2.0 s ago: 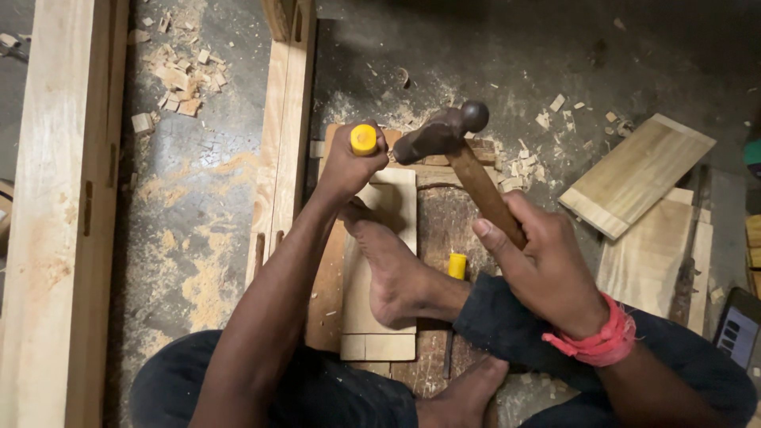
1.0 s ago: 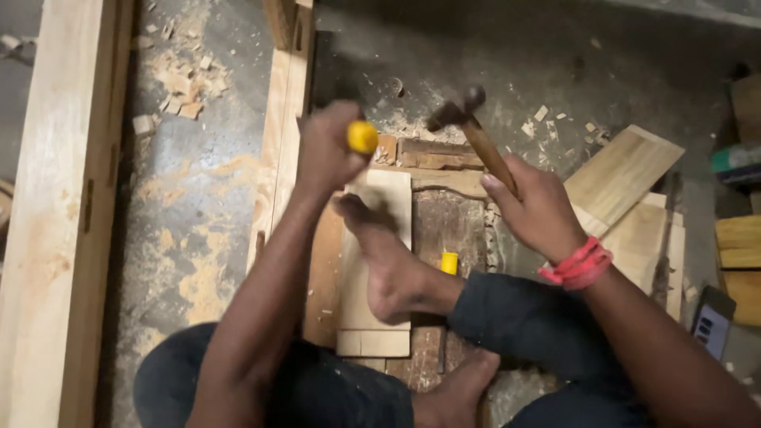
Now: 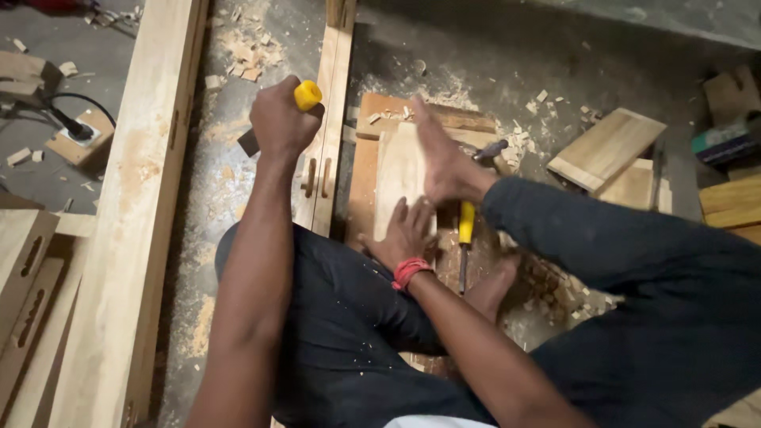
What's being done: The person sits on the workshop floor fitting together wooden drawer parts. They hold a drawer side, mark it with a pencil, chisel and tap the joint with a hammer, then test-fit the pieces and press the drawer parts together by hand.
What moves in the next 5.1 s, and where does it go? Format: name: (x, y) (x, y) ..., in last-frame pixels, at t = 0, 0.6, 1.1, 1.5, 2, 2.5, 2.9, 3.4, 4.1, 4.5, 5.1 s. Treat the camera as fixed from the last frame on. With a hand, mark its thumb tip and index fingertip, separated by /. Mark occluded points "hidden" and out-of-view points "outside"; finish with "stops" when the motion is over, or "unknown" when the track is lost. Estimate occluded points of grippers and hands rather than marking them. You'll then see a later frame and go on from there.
ball-peen hammer with wooden handle: (490, 164) (490, 164) (490, 164) (490, 164) (490, 164) (490, 164) (500, 163) (509, 163) (539, 2) (533, 6) (525, 11)
wide chisel with yellow handle: (285, 112) (395, 158) (379, 158) (419, 199) (329, 127) (340, 125) (298, 98) (375, 64) (410, 98) (416, 97) (420, 66)
pale wooden drawer board with tenons: (402, 190) (468, 195) (415, 163) (420, 188) (395, 193) (387, 189) stops
left hand: (314, 102)/(301, 93) (403, 189)/(416, 142) (392, 177)/(384, 159) (423, 211)/(427, 185) (355, 128)/(340, 115) (362, 123)/(345, 114) (328, 82)/(315, 84) (393, 68)/(397, 59) (425, 108)/(426, 103) (431, 110)/(432, 103) (439, 76)/(429, 52)
right hand: (360, 239)/(408, 199) (520, 167)/(508, 180) (457, 108)/(463, 90) (422, 162)/(422, 152) (392, 182)/(417, 162) (362, 201)/(397, 167) (582, 108)/(589, 106) (510, 188)/(514, 190) (520, 109)/(521, 112) (487, 89)/(494, 85) (496, 101)/(501, 113)

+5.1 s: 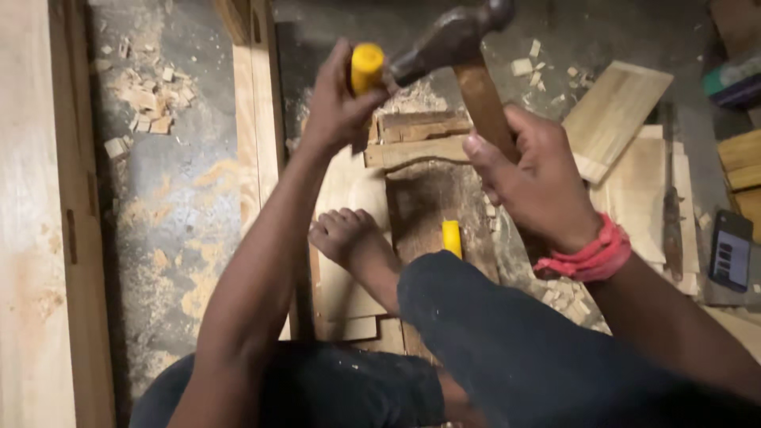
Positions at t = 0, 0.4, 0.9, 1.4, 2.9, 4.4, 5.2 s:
ball-peen hammer with wooden handle: (480, 101) (471, 114) (490, 75) (438, 106) (468, 118) (424, 99) (475, 158)
wide chisel with yellow handle: (364, 83) (384, 113) (372, 112) (368, 116) (388, 115) (375, 118) (323, 105)
left hand: (391, 90)/(371, 63) (408, 125)/(403, 112) (397, 125)/(392, 116) (392, 129)/(387, 118) (407, 129)/(402, 119) (396, 126)/(391, 115) (335, 75)/(329, 77)
right hand: (466, 141)/(475, 150) (470, 150)/(480, 162) (490, 114)/(495, 119) (445, 139)/(459, 137) (469, 152)/(476, 163) (430, 119)/(439, 122) (483, 179)/(484, 193)

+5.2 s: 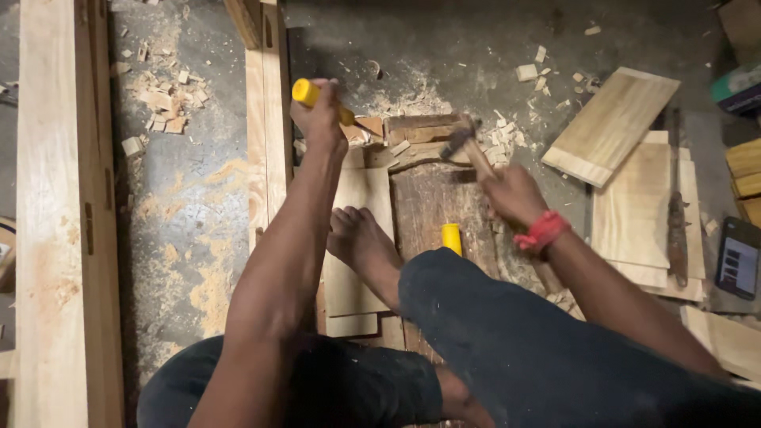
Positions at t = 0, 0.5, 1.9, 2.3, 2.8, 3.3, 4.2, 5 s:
ball-peen hammer with wooden handle: (478, 160) hidden (518, 250) (518, 250) (518, 250) (518, 250) hidden hidden
wide chisel with yellow handle: (331, 107) (466, 185) (377, 115) (336, 98) (515, 204) (574, 259) (685, 362) hidden
pale wooden drawer board with tenons: (357, 244) (357, 244) (357, 244) (357, 244) (357, 244) (359, 245) (368, 236) (328, 324)
left hand: (343, 78)/(336, 80) (483, 205)/(491, 183) (400, 123)/(390, 108) (369, 82)/(356, 80) (378, 190)/(377, 151) (355, 230)/(325, 199) (378, 218)/(327, 214) (293, 218)/(323, 206)
right hand: (486, 181)/(487, 196) (493, 172)/(474, 172) (320, 29)/outside (433, 72)/(408, 81) (503, 185)/(495, 175) (350, 234)/(342, 221) (694, 348)/(689, 345) (405, 412)/(399, 363)

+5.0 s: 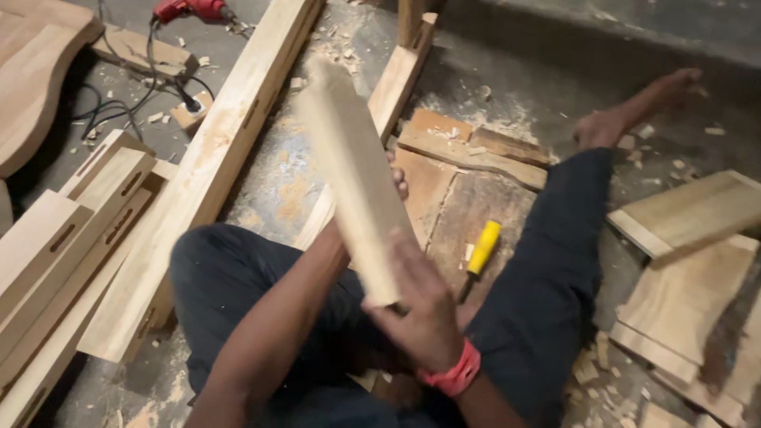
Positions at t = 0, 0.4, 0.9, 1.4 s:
pale wooden drawer board with tenons: (354, 184) (303, 200) (303, 200) (347, 171)
left hand: (367, 154)/(391, 156) (332, 171)/(348, 173) (307, 172)/(339, 160) (329, 169)/(324, 165)
right hand: (373, 304)/(386, 265) (373, 331)/(374, 289) (375, 304)/(389, 269) (419, 273)/(415, 260)

